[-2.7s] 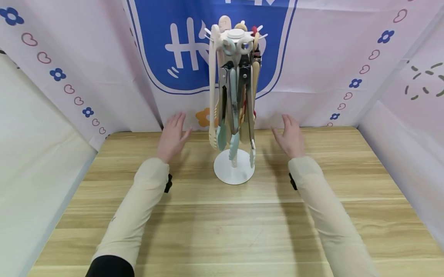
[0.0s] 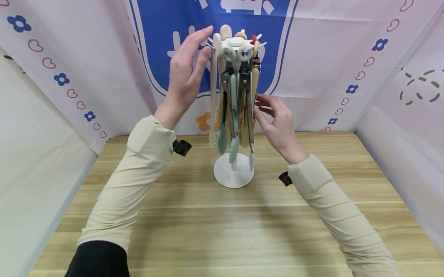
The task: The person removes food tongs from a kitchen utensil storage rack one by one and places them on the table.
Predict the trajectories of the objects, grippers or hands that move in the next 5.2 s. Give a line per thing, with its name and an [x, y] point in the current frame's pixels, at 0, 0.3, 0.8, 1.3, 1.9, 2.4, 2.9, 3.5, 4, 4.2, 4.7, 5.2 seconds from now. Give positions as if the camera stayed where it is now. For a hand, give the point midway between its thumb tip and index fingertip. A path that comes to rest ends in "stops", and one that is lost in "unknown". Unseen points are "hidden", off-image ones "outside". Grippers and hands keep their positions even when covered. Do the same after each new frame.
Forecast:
yellow silicone and steel tongs: [254, 93] [254, 93] [253, 94] [252, 94] [251, 95] [253, 95] [258, 94] [267, 95] [274, 100] [277, 102] [284, 109] [291, 118]
right hand: [249, 102] [248, 104] [247, 107] [245, 107] [243, 107] [247, 107] [250, 105] [259, 106] [265, 109] [268, 111] [277, 116] [285, 123]

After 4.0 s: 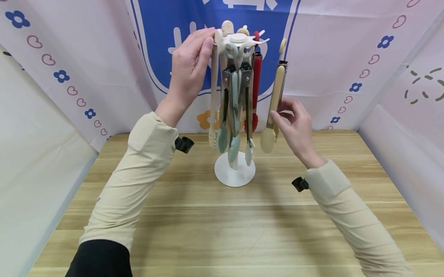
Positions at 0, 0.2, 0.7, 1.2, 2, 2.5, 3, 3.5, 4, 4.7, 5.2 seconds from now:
yellow silicone and steel tongs: [277, 98] [279, 101] [286, 108] [294, 117] [296, 137] [294, 147] [294, 161] [293, 170] [294, 174] [292, 176] [291, 177]
right hand: [267, 108] [270, 110] [280, 115] [288, 121] [290, 135] [288, 146] [287, 158] [287, 166] [287, 170] [284, 173] [284, 173]

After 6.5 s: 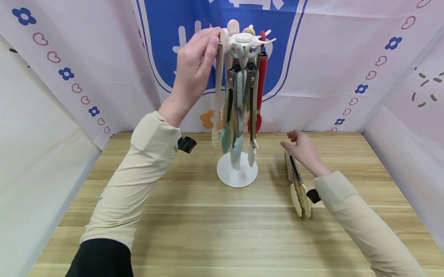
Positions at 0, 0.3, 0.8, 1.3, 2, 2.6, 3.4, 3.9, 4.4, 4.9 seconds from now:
red silicone and steel tongs: [262, 82] [262, 82] [262, 82] [262, 82] [262, 82] [262, 82] [262, 85] [262, 86] [266, 81] [273, 84]
right hand: [279, 138] [277, 129] [271, 115] [267, 108] [257, 103] [251, 100] [251, 98] [252, 98] [255, 95] [262, 97]

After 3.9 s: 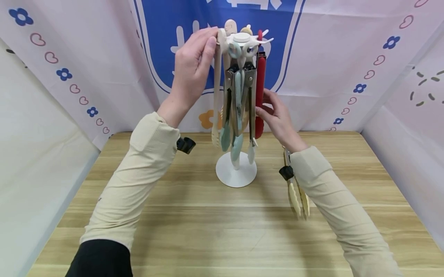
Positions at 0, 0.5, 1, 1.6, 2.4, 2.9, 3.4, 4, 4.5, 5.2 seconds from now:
red silicone and steel tongs: [260, 85] [264, 81] [271, 84] [279, 92] [294, 101] [301, 105] [306, 115] [313, 127] [317, 137] [320, 153]
right hand: [251, 98] [254, 95] [260, 97] [268, 104] [283, 112] [290, 115] [297, 121] [305, 131] [309, 139] [312, 152]

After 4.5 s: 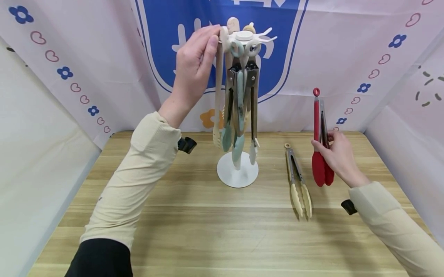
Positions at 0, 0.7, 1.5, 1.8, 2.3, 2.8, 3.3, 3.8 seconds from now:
red silicone and steel tongs: [321, 137] [323, 153] [323, 167] [323, 172] [323, 178] [322, 180] stops
right hand: [312, 139] [314, 153] [315, 167] [314, 171] [314, 177] [313, 181] stops

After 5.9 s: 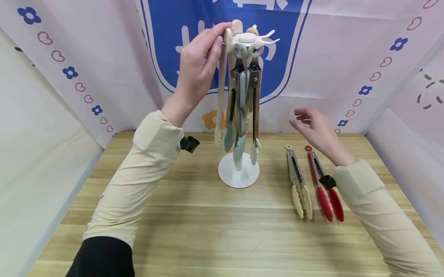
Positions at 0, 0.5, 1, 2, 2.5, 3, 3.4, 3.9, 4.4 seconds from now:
right hand: [285, 117] [283, 112] [281, 106] [267, 96] [259, 93] [251, 89] [245, 89] stops

